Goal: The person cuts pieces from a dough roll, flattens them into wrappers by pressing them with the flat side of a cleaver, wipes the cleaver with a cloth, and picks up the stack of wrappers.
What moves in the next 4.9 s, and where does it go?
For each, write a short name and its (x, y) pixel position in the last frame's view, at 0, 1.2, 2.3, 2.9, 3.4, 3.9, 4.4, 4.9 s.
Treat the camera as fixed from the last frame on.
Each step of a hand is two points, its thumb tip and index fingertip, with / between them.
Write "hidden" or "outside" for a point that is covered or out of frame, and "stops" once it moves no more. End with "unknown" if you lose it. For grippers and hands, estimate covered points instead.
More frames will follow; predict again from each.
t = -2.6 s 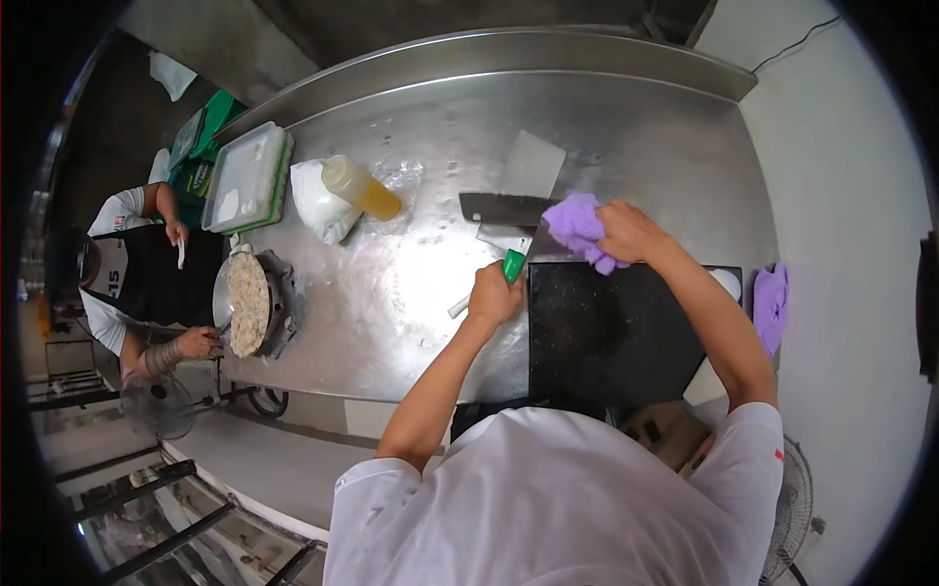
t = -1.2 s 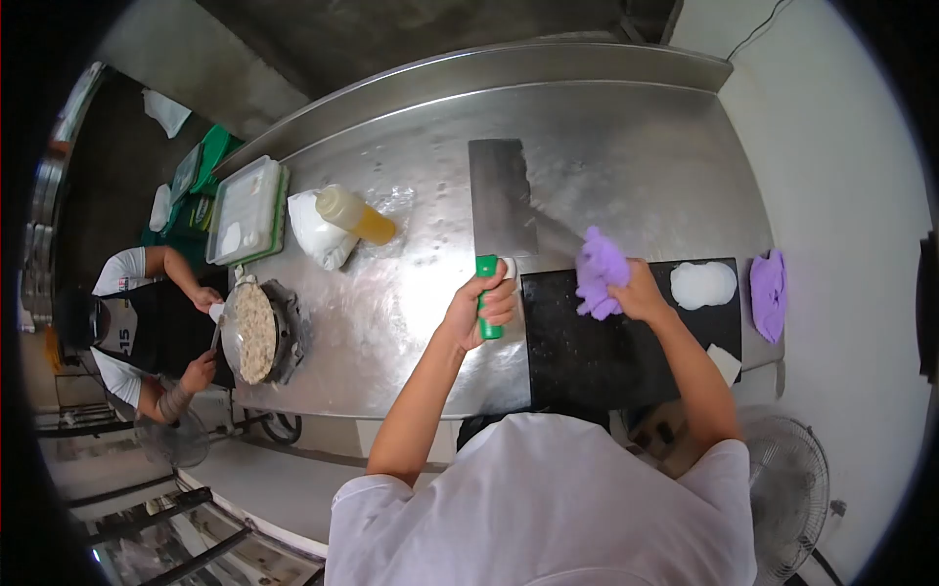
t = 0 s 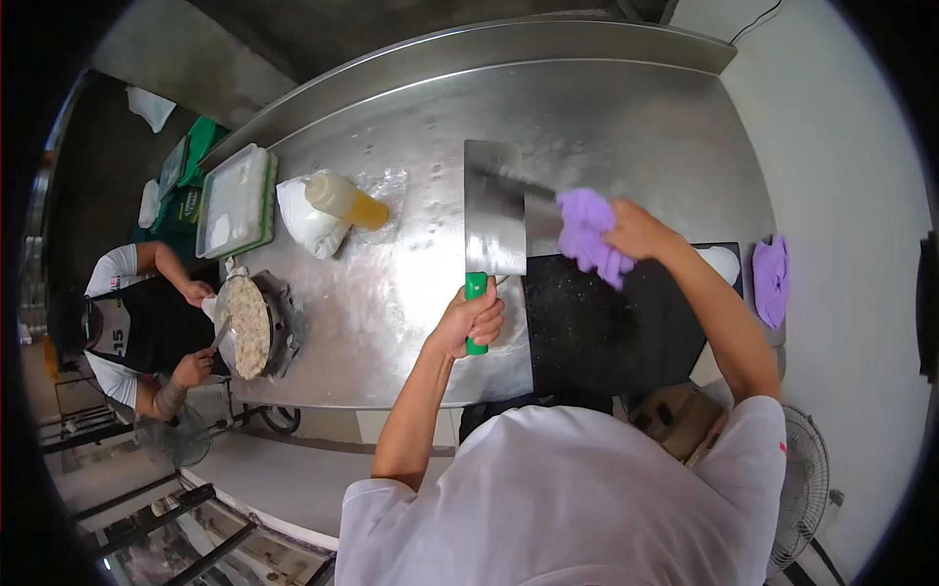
green-handled cleaver: (493, 223) (479, 234) (481, 292) (446, 290) (618, 382) (659, 435) (709, 421) (728, 378)
dark steel cleaver: (528, 192) (568, 124) (568, 152) stops
crumpled purple cloth: (591, 234) (595, 185) (601, 198) stops
small white dough piece: hidden hidden hidden (425, 313) (535, 350) (605, 384) hidden hidden
left hand: (493, 282)/(490, 293) (470, 314)/(467, 324) (435, 332)/(440, 317) (446, 311)/(443, 306) (534, 346)/(550, 338) (594, 375)/(609, 358) (644, 380)/(658, 339) (633, 399)/(644, 361)
right hand: (602, 241)/(597, 236) (614, 182)/(618, 177) (507, 332)/(511, 323) (469, 327)/(477, 316) (592, 416)/(599, 415) (632, 450)/(626, 451) (694, 438)/(682, 436) (723, 378)/(710, 394)

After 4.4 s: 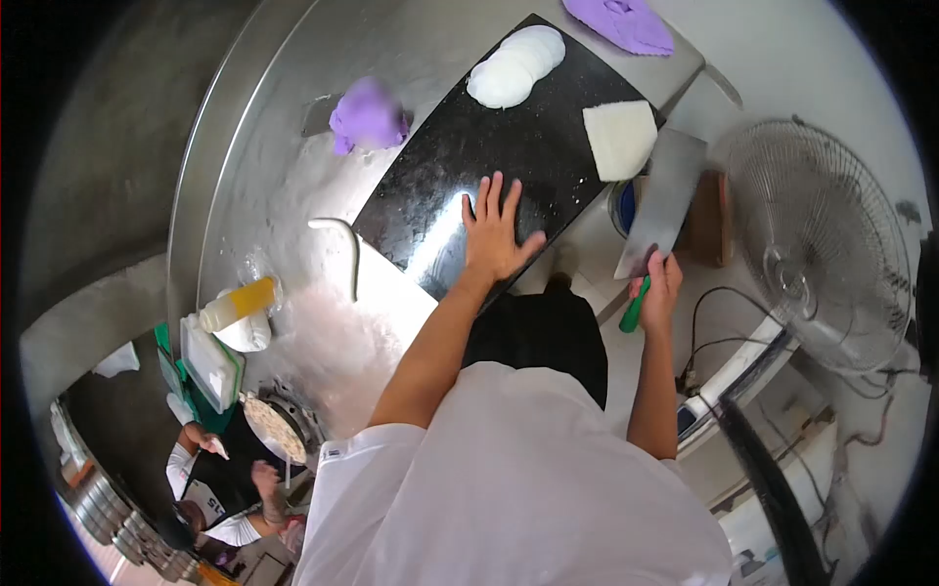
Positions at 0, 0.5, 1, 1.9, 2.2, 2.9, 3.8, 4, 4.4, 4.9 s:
green-handled cleaver: (657, 214) (657, 144) (638, 193) (505, 266) (500, 249) (510, 242) (518, 250) (525, 229) (532, 224) (524, 231)
left hand: (541, 227)/(514, 176) (547, 255)/(531, 206) (542, 239)/(534, 203) (535, 257)/(530, 191) (538, 253)/(542, 185) (539, 263)/(569, 204) (547, 275)/(572, 217) (560, 233)/(566, 166) (563, 230)/(566, 161) (558, 241)/(558, 163)
right hand: (652, 248)/(639, 253) (648, 150)/(651, 178) (633, 217)/(629, 243) (512, 297)/(539, 263) (511, 290)/(539, 260) (503, 291)/(537, 269) (526, 300)/(557, 268) (539, 272)/(564, 233) (542, 268)/(568, 227) (536, 282)/(560, 241)

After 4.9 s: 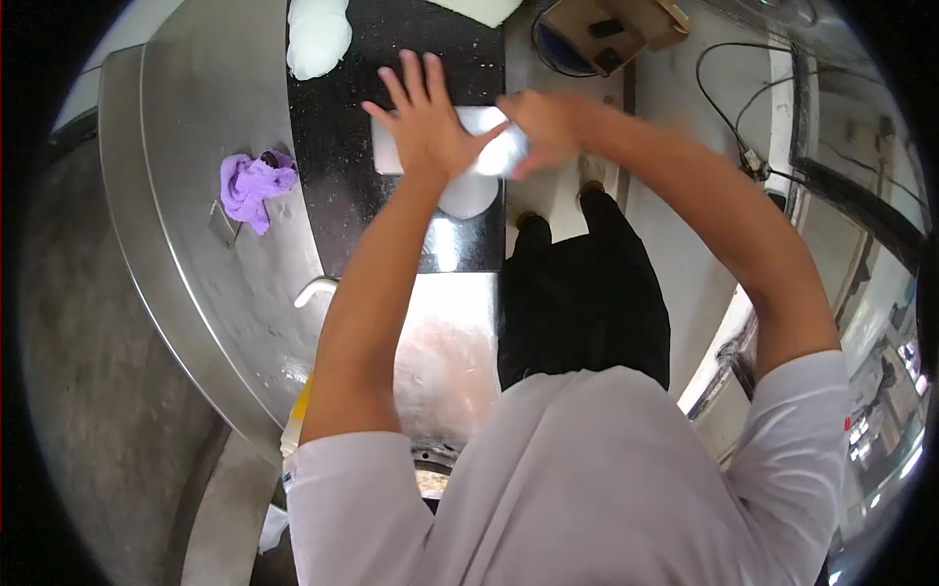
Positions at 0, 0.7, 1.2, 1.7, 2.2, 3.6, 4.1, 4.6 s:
green-handled cleaver: (464, 139) (462, 115) (462, 114) (469, 156) (469, 127) (493, 249) (478, 167) (449, 123)
small white dough piece: (468, 192) (468, 192) (468, 192) (468, 192) (468, 192) (409, 224) (327, 44) (305, 52)
left hand: (506, 119)/(429, 50) (502, 82)/(434, 27) (507, 90)/(453, 20) (509, 153)/(499, 77) (506, 116)/(477, 35) (410, 227)/(406, 187) (324, 55)/(296, 43) (311, 254)/(298, 252)
right hand: (523, 176)/(509, 117) (520, 136)/(499, 80) (517, 147)/(506, 88) (511, 195)/(515, 140) (518, 171)/(515, 114) (536, 284)/(542, 249) (530, 185)/(528, 154) (513, 134)/(503, 111)

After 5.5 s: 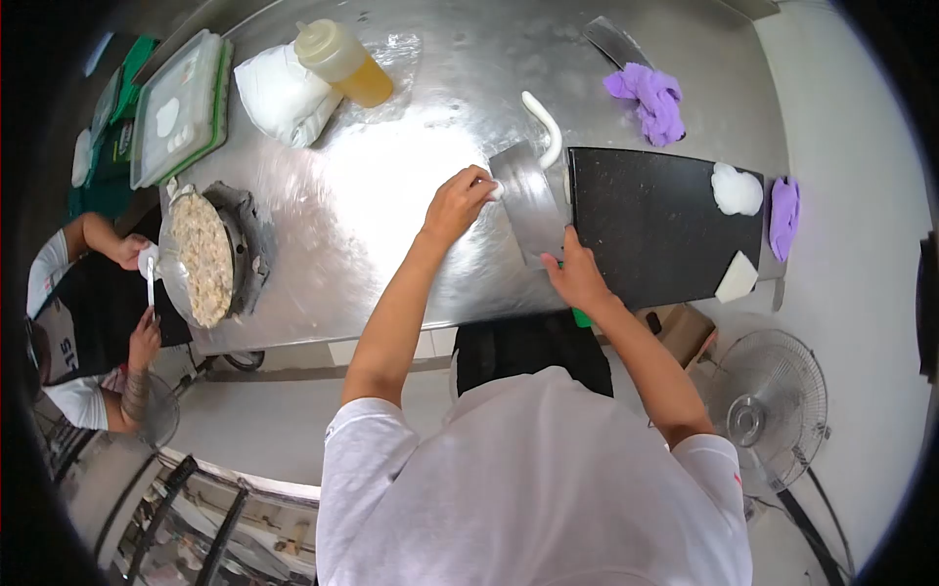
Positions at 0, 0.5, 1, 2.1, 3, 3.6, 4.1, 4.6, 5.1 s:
green-handled cleaver: (533, 212) (653, 267) (718, 348) (729, 330) (649, 297) (657, 292) (658, 297) (650, 301) (658, 295)
small white dough piece: (493, 190) (630, 244) (671, 299) hidden hidden hidden (678, 303) stops
left hand: (493, 194)/(494, 184) (607, 238)/(617, 229) (650, 281)/(665, 271) (684, 301)/(702, 276) (661, 303)/(691, 269) (664, 307)/(700, 286) (666, 307)/(703, 298) (655, 326)/(692, 311) (663, 320)/(699, 299)
right hand: (546, 251)/(561, 227) (638, 304)/(645, 305) (701, 362)/(701, 361) (722, 337)/(707, 344) (630, 320)/(650, 311) (634, 313)/(654, 311) (637, 313)/(653, 315) (625, 325)/(641, 326) (630, 328)/(648, 323)

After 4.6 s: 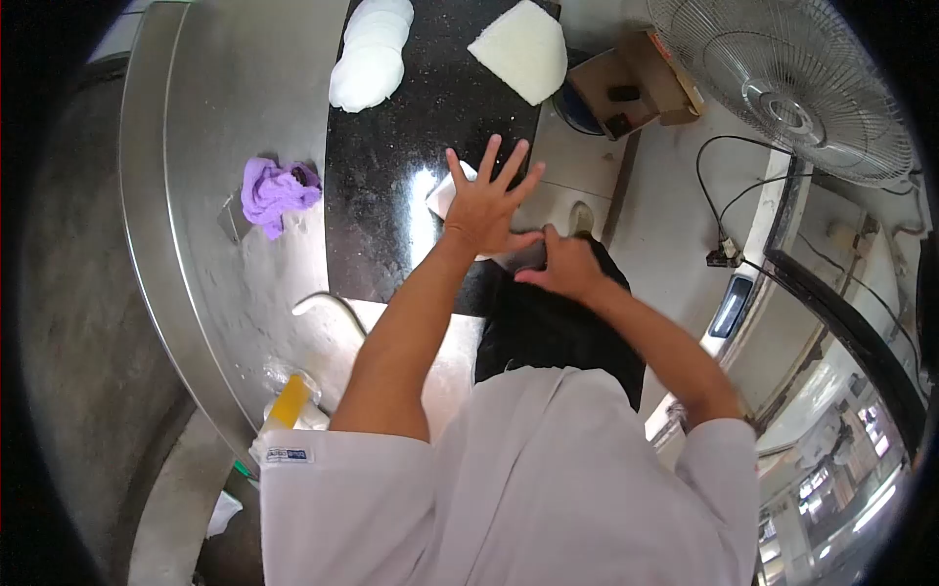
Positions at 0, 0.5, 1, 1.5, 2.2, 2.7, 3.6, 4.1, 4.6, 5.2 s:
green-handled cleaver: (502, 231) (500, 215) (504, 204) (494, 181) (501, 193) (489, 182) (530, 278) (505, 166) (488, 306) (460, 195)
small white dough piece: (485, 243) (485, 243) (485, 243) (485, 243) (485, 243) (485, 243) (474, 248) (468, 248) (418, 269) (346, 93)
left hand: (538, 234)/(542, 163) (537, 216)/(525, 146) (540, 195)/(510, 123) (536, 169)/(489, 99) (535, 178)/(510, 104) (521, 183)/(531, 114) (477, 213)/(505, 201) (465, 202)/(473, 200) (416, 260)/(412, 253) (346, 104)/(330, 99)
right hand: (519, 276)/(543, 232) (529, 265)/(544, 220) (538, 242)/(547, 193) (543, 211)/(536, 162) (538, 223)/(532, 173) (516, 217)/(531, 171) (546, 324)/(555, 298) (535, 208)/(540, 176) (531, 328)/(529, 303) (514, 192)/(510, 168)

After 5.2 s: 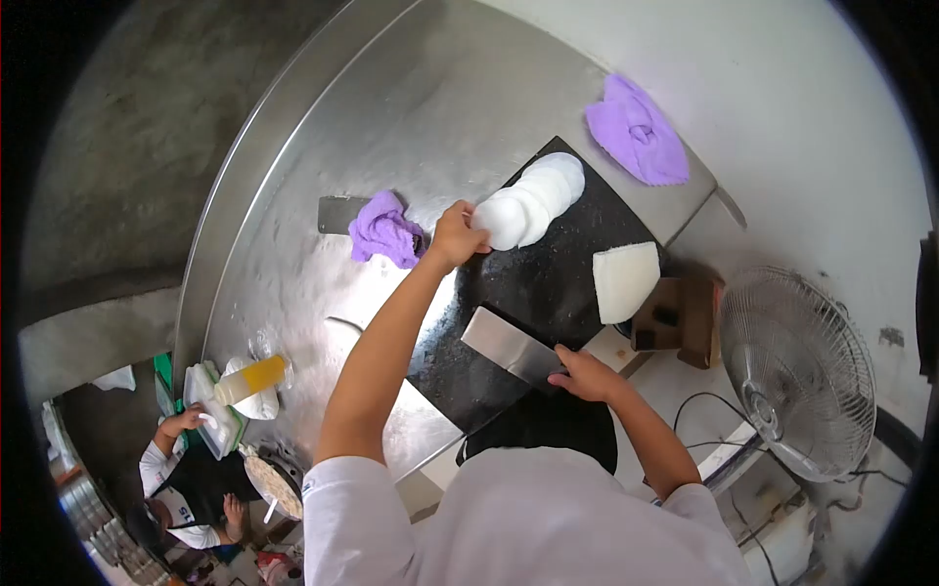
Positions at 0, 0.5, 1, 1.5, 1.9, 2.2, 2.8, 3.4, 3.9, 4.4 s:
green-handled cleaver: (515, 350) (511, 334) (502, 335) (415, 363) (363, 425) (361, 428) (369, 411) (447, 401) (547, 421) (593, 417)
long white dough roll: (346, 325) (346, 325) (347, 335) (343, 374) stops
small white dough piece: hidden hidden hidden hidden hidden (347, 425) (345, 438) (368, 424) (421, 403) (493, 387)
left hand: (493, 230)/(483, 211) (503, 192)/(499, 170) (367, 356)/(345, 350) (349, 409)/(339, 407) (350, 429)/(344, 426) (347, 426)/(341, 424) (343, 436)/(339, 433) (366, 421)/(361, 414) (425, 402)/(422, 392) (490, 383)/(488, 368)
right hand: (551, 374)/(559, 354) (549, 355)/(556, 334) (530, 359)/(531, 329) (446, 387)/(444, 364) (388, 437)/(382, 423) (386, 442)/(379, 430) (392, 438)/(390, 420) (455, 436)/(466, 420) (531, 451)/(550, 442) (580, 443)/(594, 436)

